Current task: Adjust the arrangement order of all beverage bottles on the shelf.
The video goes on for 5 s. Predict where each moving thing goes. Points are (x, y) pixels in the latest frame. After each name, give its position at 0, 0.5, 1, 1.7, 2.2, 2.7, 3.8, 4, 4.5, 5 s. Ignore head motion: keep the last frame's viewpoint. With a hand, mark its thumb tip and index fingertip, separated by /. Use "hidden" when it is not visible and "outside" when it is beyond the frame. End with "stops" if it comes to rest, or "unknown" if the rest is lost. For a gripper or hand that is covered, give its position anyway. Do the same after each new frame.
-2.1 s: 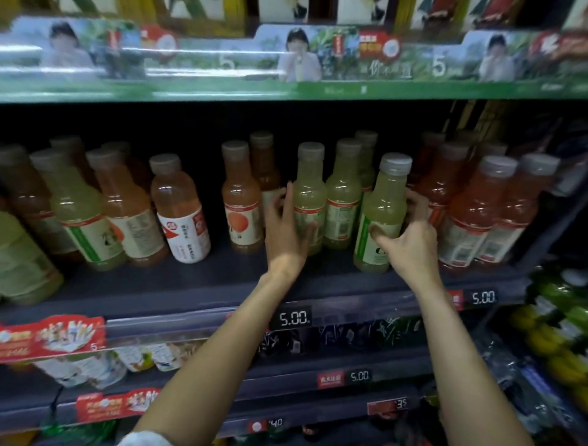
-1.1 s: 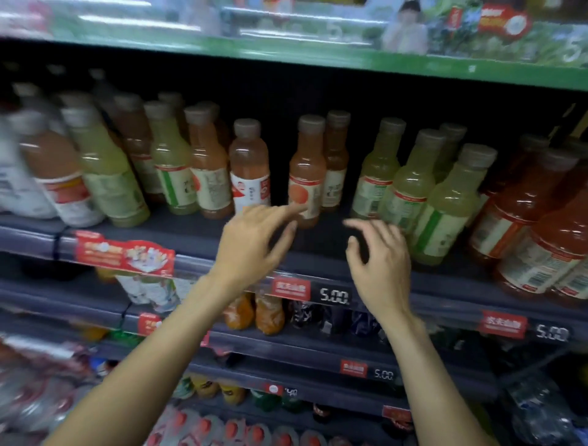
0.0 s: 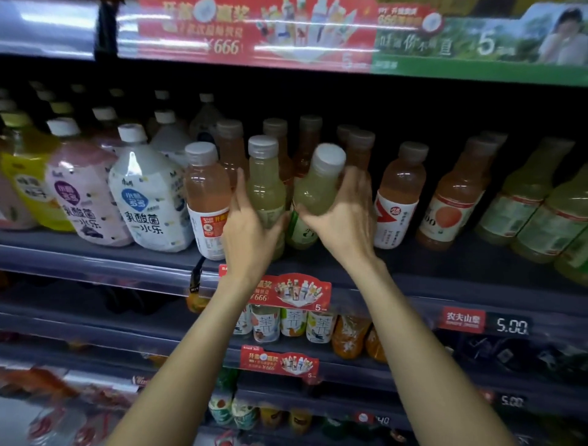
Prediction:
green C100 juice bottle: (266, 195) (366, 203) (546, 221) (534, 215) (554, 216) stops
green C100 juice bottle: (314, 198) (478, 227) outside outside outside outside stops
white-label vitamin water bottle: (399, 196) (399, 196) (399, 196) (399, 196) (399, 196) (400, 195) (381, 181) stops
orange C100 juice bottle: (359, 158) (359, 158) (359, 158) (359, 158) (359, 158) (359, 158) (442, 223) (497, 225) (489, 206) (491, 195)
orange C100 juice bottle: (456, 195) (456, 195) (456, 195) (456, 195) (456, 195) (456, 195) (456, 195) (456, 195) (436, 185) (430, 188)
left hand: (289, 211)/(238, 167) (400, 228)/(355, 179) outside/(551, 194) (570, 236)/(529, 195) (556, 244)/(525, 198) (332, 201)/(312, 177) (436, 219)/(428, 203) (456, 215)/(428, 178) (440, 206)/(415, 172) (383, 215)/(379, 192)
right hand: (298, 205)/(337, 175) (473, 230)/(528, 202) outside outside (584, 267)/outside (389, 222)/(418, 184) (415, 248)/(464, 203) (464, 247)/(525, 210) (473, 226)/(516, 202) (428, 236)/(425, 219)

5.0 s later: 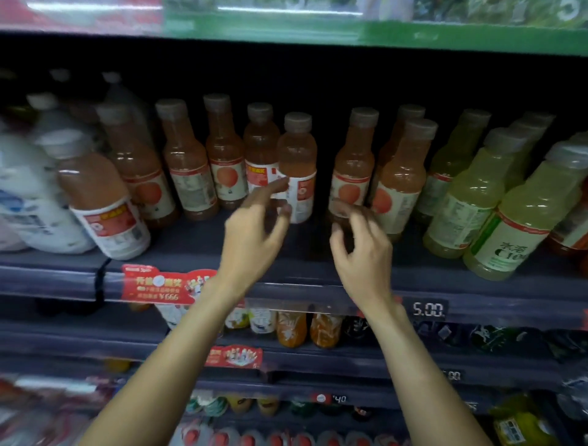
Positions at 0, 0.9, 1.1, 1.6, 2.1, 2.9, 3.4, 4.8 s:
orange C100 juice bottle: (187, 163) (188, 160) (188, 163) (208, 184) (352, 196) (359, 187) stops
orange C100 juice bottle: (225, 154) (224, 157) (229, 171) (268, 196) (408, 213) (401, 229) (401, 229) (422, 207)
orange C100 juice bottle: (138, 168) (138, 168) (138, 168) (138, 168) (138, 168) (138, 168) (149, 163) (376, 211)
left hand: (286, 204)/(284, 179) (201, 171)/(154, 127) (205, 175)/(161, 133) (235, 200)/(201, 165) (373, 218)/(339, 177) (168, 219)/(146, 192) (127, 219)/(54, 175) (379, 259)/(351, 185)
right hand: (338, 223)/(336, 205) (213, 166)/(214, 140) (216, 176)/(232, 143) (247, 206)/(286, 149) (388, 221)/(438, 187) (251, 223)/(247, 198) (126, 181)/(150, 134) (400, 215)/(452, 192)

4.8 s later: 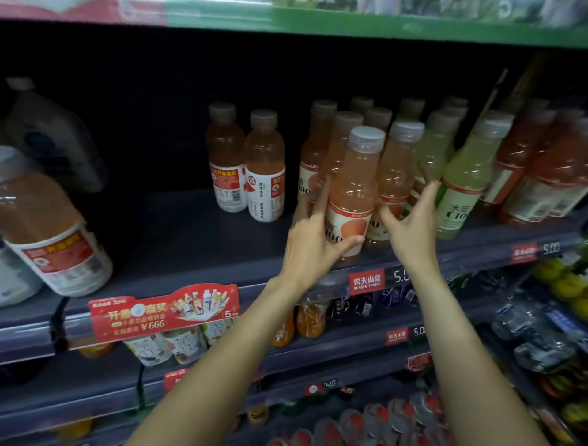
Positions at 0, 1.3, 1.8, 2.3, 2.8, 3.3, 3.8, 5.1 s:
white-label vitamin water bottle: (265, 167) (266, 172) (224, 206) (176, 216) (149, 216) (146, 214) (146, 214) (174, 201)
white-label vitamin water bottle: (227, 159) (223, 164) (81, 161) (81, 161) (81, 161) (81, 161) (81, 161) (100, 198)
white-label vitamin water bottle: (46, 228) (46, 228) (46, 228) (69, 228) (76, 230) (72, 227) (67, 230) (48, 236)
orange C100 juice bottle: (394, 184) (378, 224) stops
left hand: (363, 238)/(326, 174) (243, 193)/(202, 144) (106, 222)/(7, 202) (110, 230)/(20, 195) (79, 221)/(27, 189) (73, 220)/(12, 191) (31, 195)/outside (57, 213)/(11, 161)
right hand: (374, 195)/(411, 168) (253, 192)/(287, 148) (213, 229)/(243, 194) (154, 239)/(195, 198) (174, 180)/(145, 192) (190, 192)/(176, 190) (143, 222)/(127, 202) (97, 156)/(67, 113)

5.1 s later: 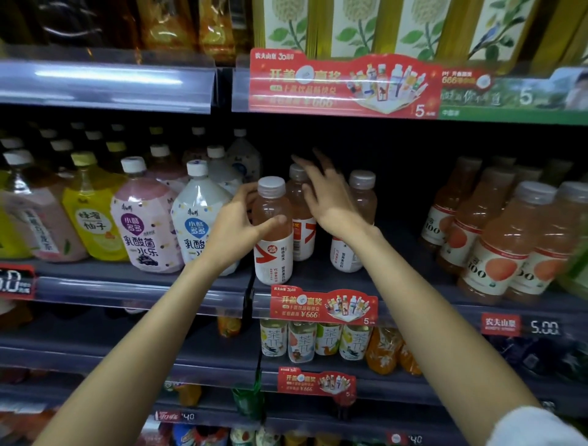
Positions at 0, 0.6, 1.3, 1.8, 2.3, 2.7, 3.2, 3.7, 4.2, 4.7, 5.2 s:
white-label vitamin water bottle: (356, 221) (356, 221) (356, 221) (343, 226) (317, 233) (322, 233) stops
white-label vitamin water bottle: (301, 211) (288, 204) (285, 187) stops
orange C100 juice bottle: (505, 244) (505, 244) (505, 244) (505, 244) (505, 244) (505, 244) (505, 244) (506, 237) (448, 237) (365, 230) (369, 230)
left hand: (284, 217)/(262, 182) (285, 235)/(261, 183) (297, 242)/(251, 190) (287, 258)/(253, 211) (290, 256)/(251, 211) (285, 260)/(249, 212) (283, 263)/(267, 233) (511, 266)/(480, 227) (466, 260)/(444, 238) (389, 255)/(350, 223) (390, 254)/(351, 222)
right hand: (306, 184)/(295, 155) (280, 180)/(282, 159) (345, 205)/(343, 185) (334, 245)/(355, 199) (311, 256)/(335, 209) (319, 258)/(332, 216) (336, 261)/(351, 221) (536, 279)/(534, 255) (459, 274)/(471, 241) (384, 267)/(387, 234) (468, 242)/(492, 216)

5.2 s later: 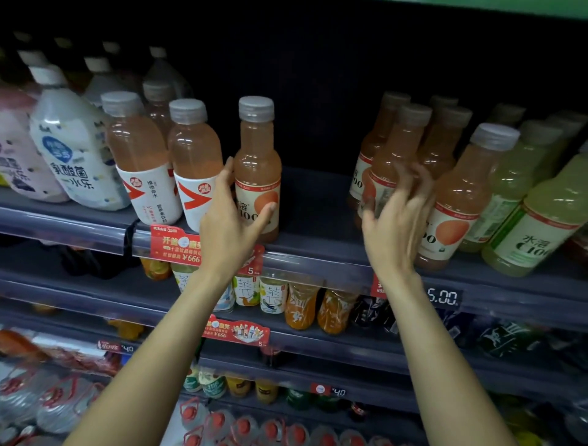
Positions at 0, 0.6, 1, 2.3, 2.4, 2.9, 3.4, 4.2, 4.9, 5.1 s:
orange C100 juice bottle: (375, 147) (375, 147) (375, 147) (375, 147) (375, 147) (378, 148) (349, 169) (302, 179) (306, 177) (315, 181)
orange C100 juice bottle: (393, 166) (343, 171) (285, 147) (272, 124) stops
orange C100 juice bottle: (462, 198) (462, 198) (462, 198) (462, 198) (462, 198) (462, 198) (462, 198) (462, 198) (462, 198) (448, 198)
left hand: (272, 199)/(230, 157) (272, 204)/(228, 158) (273, 206)/(227, 157) (273, 208)/(228, 159) (273, 207)/(229, 160) (273, 206)/(228, 160) (273, 207)/(227, 159) (270, 217)/(225, 158) (329, 186)/(284, 130) (332, 180)/(289, 124)
right hand: (372, 194)/(401, 165) (329, 187)/(369, 129) (287, 161)/(297, 134) (267, 141)/(272, 123) (267, 140)/(272, 124) (367, 164)/(372, 140) (339, 168)/(343, 129) (295, 203)/(318, 147) (446, 199)/(504, 182) (427, 200)/(485, 168)

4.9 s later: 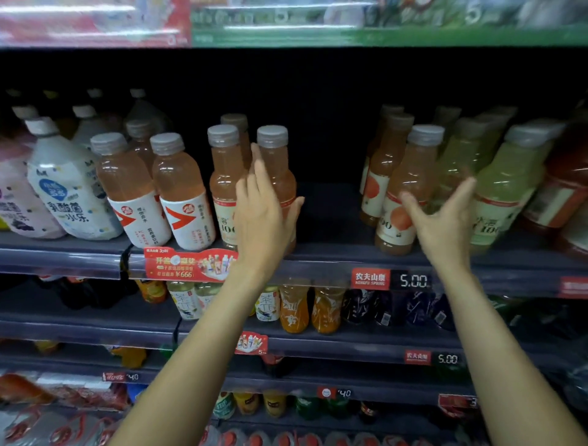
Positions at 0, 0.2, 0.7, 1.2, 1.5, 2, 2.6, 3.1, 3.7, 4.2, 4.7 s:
orange C100 juice bottle: (384, 170) (384, 170) (384, 170) (384, 170) (384, 170) (384, 170) (380, 175) (351, 190) (345, 193) (348, 190) (348, 189)
orange C100 juice bottle: (276, 189) (285, 191) (290, 191) (292, 191) (291, 191) (291, 191) (290, 191) (287, 189) (292, 185) stops
orange C100 juice bottle: (381, 129) (381, 129) (381, 129) (381, 129) (381, 129) (381, 129) (381, 129) (381, 129) (381, 129) (384, 157) (380, 164)
orange C100 juice bottle: (409, 191) (402, 192) (325, 180) (306, 164) (294, 146) (297, 136) stops
left hand: (297, 194)/(251, 151) (299, 189)/(255, 145) (303, 195)/(263, 143) (306, 194)/(265, 143) (302, 198)/(264, 146) (308, 209)/(270, 156) (308, 208)/(267, 162) (306, 227)/(261, 177) (331, 218)/(304, 179) (355, 217)/(338, 158) (357, 215)/(339, 159)
right hand: (400, 193)/(448, 173) (385, 197)/(430, 163) (318, 147)/(329, 137) (297, 153)/(301, 137) (291, 155)/(291, 136) (354, 165)/(354, 145) (365, 180)/(364, 148) (334, 202)/(368, 168) (345, 206)/(350, 171) (376, 172)/(378, 151) (372, 164)/(397, 137)

